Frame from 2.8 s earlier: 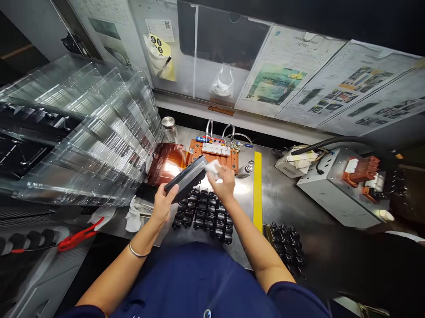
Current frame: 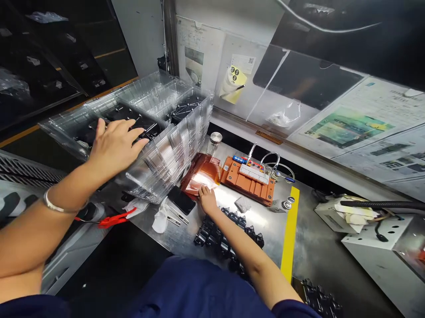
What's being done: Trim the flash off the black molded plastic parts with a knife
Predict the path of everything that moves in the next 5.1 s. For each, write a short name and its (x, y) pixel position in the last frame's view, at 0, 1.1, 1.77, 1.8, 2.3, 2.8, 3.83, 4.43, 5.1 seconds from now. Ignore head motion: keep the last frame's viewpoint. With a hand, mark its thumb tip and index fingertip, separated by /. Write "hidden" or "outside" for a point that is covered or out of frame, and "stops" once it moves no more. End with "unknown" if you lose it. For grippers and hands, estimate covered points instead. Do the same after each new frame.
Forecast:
amber film strip: hidden hidden hidden hidden (227, 198) (209, 192) (233, 189) (300, 209) (320, 196)
amber film sheet with clear backing: (198, 184) (205, 205) (203, 198) (203, 198) (211, 202) (203, 201) (205, 195) (203, 192) (210, 197)
left hand: (148, 141)/(143, 138) (204, 202)/(207, 207) (206, 205)/(208, 210) (206, 205)/(208, 211) (200, 190)/(198, 186) (202, 198)/(207, 198) (200, 181)/(198, 185) (206, 175)/(202, 169) (297, 187)/(297, 190)
right hand: (199, 196)/(197, 190) (204, 198)/(200, 202) (207, 201)/(204, 198) (206, 204)/(204, 196) (234, 179)/(233, 184) (206, 195)/(206, 192) (246, 195)/(245, 200) (290, 222)/(283, 222) (296, 216)/(291, 212)

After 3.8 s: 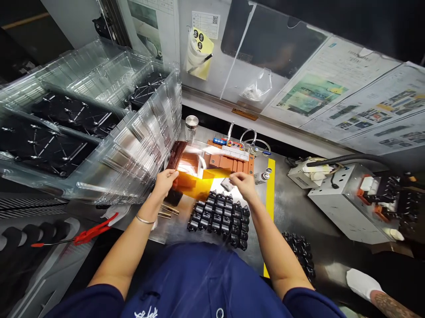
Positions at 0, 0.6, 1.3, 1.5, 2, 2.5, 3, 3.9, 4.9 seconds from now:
black molded plastic part: (244, 227) (244, 227) (244, 227) (244, 227) (244, 227) (244, 227) (244, 227) (253, 218) (236, 158)
amber film strip: (216, 174) (278, 180) (294, 165) (288, 156) (252, 149) (245, 146) stops
left hand: (182, 172)/(181, 175) (188, 163)/(183, 158) (274, 158)/(275, 161) (272, 166)/(268, 167) (231, 155)/(228, 158) (226, 152)/(223, 153) (225, 152)/(223, 153) (221, 160)/(218, 163) (232, 162)/(232, 151)
right hand: (230, 177)/(229, 181) (271, 192)/(265, 193) (276, 185)/(271, 183) (271, 174)/(266, 174) (254, 161)/(253, 163) (249, 160)/(251, 163) (249, 160)/(251, 163) (255, 213)/(255, 211) (251, 160)/(253, 155)

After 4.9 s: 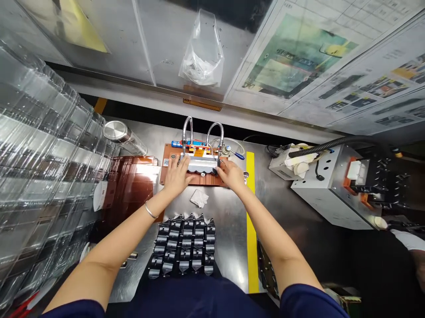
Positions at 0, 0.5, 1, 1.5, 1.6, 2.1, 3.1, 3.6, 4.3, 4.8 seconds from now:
black molded plastic part: (202, 165) (199, 179) stops
amber film strip: (201, 152) (201, 152) (201, 152) (201, 164) stops
left hand: (194, 176)/(191, 160) (189, 187)/(181, 169) (183, 179)/(178, 170) (184, 167)/(180, 169) (184, 167)/(180, 170) (182, 164)/(179, 167) (182, 164)/(179, 166) (184, 164)/(178, 166) (191, 188)/(192, 182) (191, 186)/(192, 179)
right hand: (219, 168)/(221, 160) (211, 188)/(215, 176) (217, 185)/(217, 177) (214, 167)/(218, 173) (215, 166)/(217, 172) (213, 165)/(221, 170) (213, 165)/(225, 168) (215, 163)/(224, 170) (214, 189)/(218, 180) (214, 187)/(216, 180)

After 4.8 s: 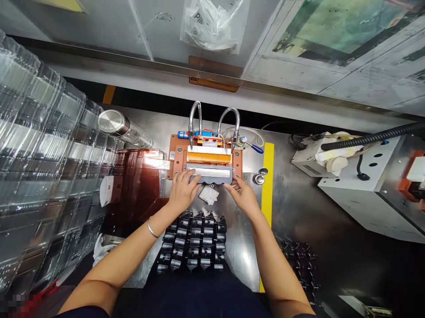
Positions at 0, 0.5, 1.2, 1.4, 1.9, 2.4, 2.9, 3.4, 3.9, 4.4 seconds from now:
black molded plastic part: (209, 174) (209, 174) (209, 174) (209, 174) (209, 174) (209, 174) (210, 160) (210, 159) (208, 200) (200, 294)
amber film strip: (209, 158) (209, 158) (209, 158) (209, 157) (209, 158) (209, 158) (210, 146) hidden hidden hidden
blue-handled valve lever: (257, 148) (257, 148) (257, 148) (257, 148) (257, 148) (257, 148) (255, 149) (259, 136) stops
left hand: (199, 183)/(200, 176) (186, 161)/(185, 165) (189, 158)/(186, 163) (188, 159)/(187, 162) (189, 158)/(186, 162) (185, 156)/(183, 159) (201, 169)/(209, 163) (203, 169)/(208, 163) (191, 206)/(184, 191) outside
right hand: (225, 184)/(228, 176) (235, 164)/(233, 168) (231, 160)/(231, 167) (231, 161)/(232, 167) (230, 160)/(231, 166) (229, 160)/(232, 167) (250, 154)/(252, 149) (260, 142)/(254, 138) (228, 204)/(229, 187) outside

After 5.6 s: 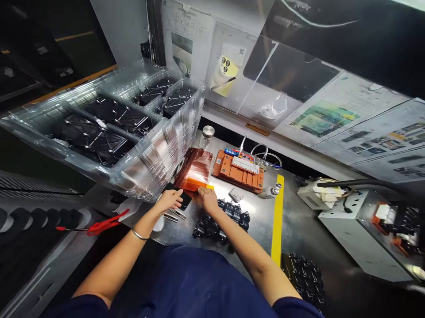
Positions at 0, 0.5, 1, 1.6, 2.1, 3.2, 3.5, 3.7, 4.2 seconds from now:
amber film strip: hidden hidden (207, 192) (265, 189) (287, 193) (255, 168) (252, 164) stops
amber film sheet with clear backing: (197, 185) (198, 190) (200, 196) (193, 186) hidden hidden hidden hidden hidden
left hand: (186, 188)/(183, 198) (199, 192)/(201, 193) (204, 193)/(208, 196) (184, 179)/(184, 181) (273, 175)/(273, 176) (242, 167)/(238, 169) (236, 164)/(235, 165) stops
right hand: (200, 195)/(195, 191) (201, 191)/(196, 188) (204, 192)/(202, 195) (275, 195)/(274, 196) (288, 203)/(282, 202) (264, 177)/(263, 179) (260, 175)/(261, 177) stops

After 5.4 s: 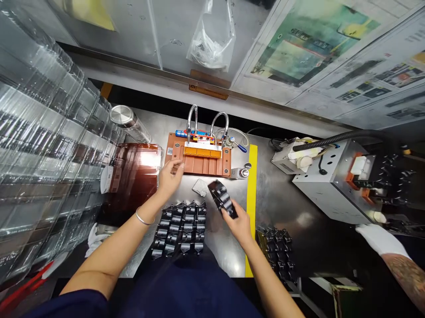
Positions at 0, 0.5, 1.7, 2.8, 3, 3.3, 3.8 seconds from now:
black molded plastic part: (222, 199) (204, 154) (205, 205) outside outside stops
left hand: (183, 166)/(182, 163) (193, 163)/(198, 160) (182, 228)/(190, 225) unknown
right hand: (223, 209)/(225, 199) (215, 164)/(213, 157) (228, 211)/(222, 202) (150, 300)/(152, 277) outside/(83, 304) unknown

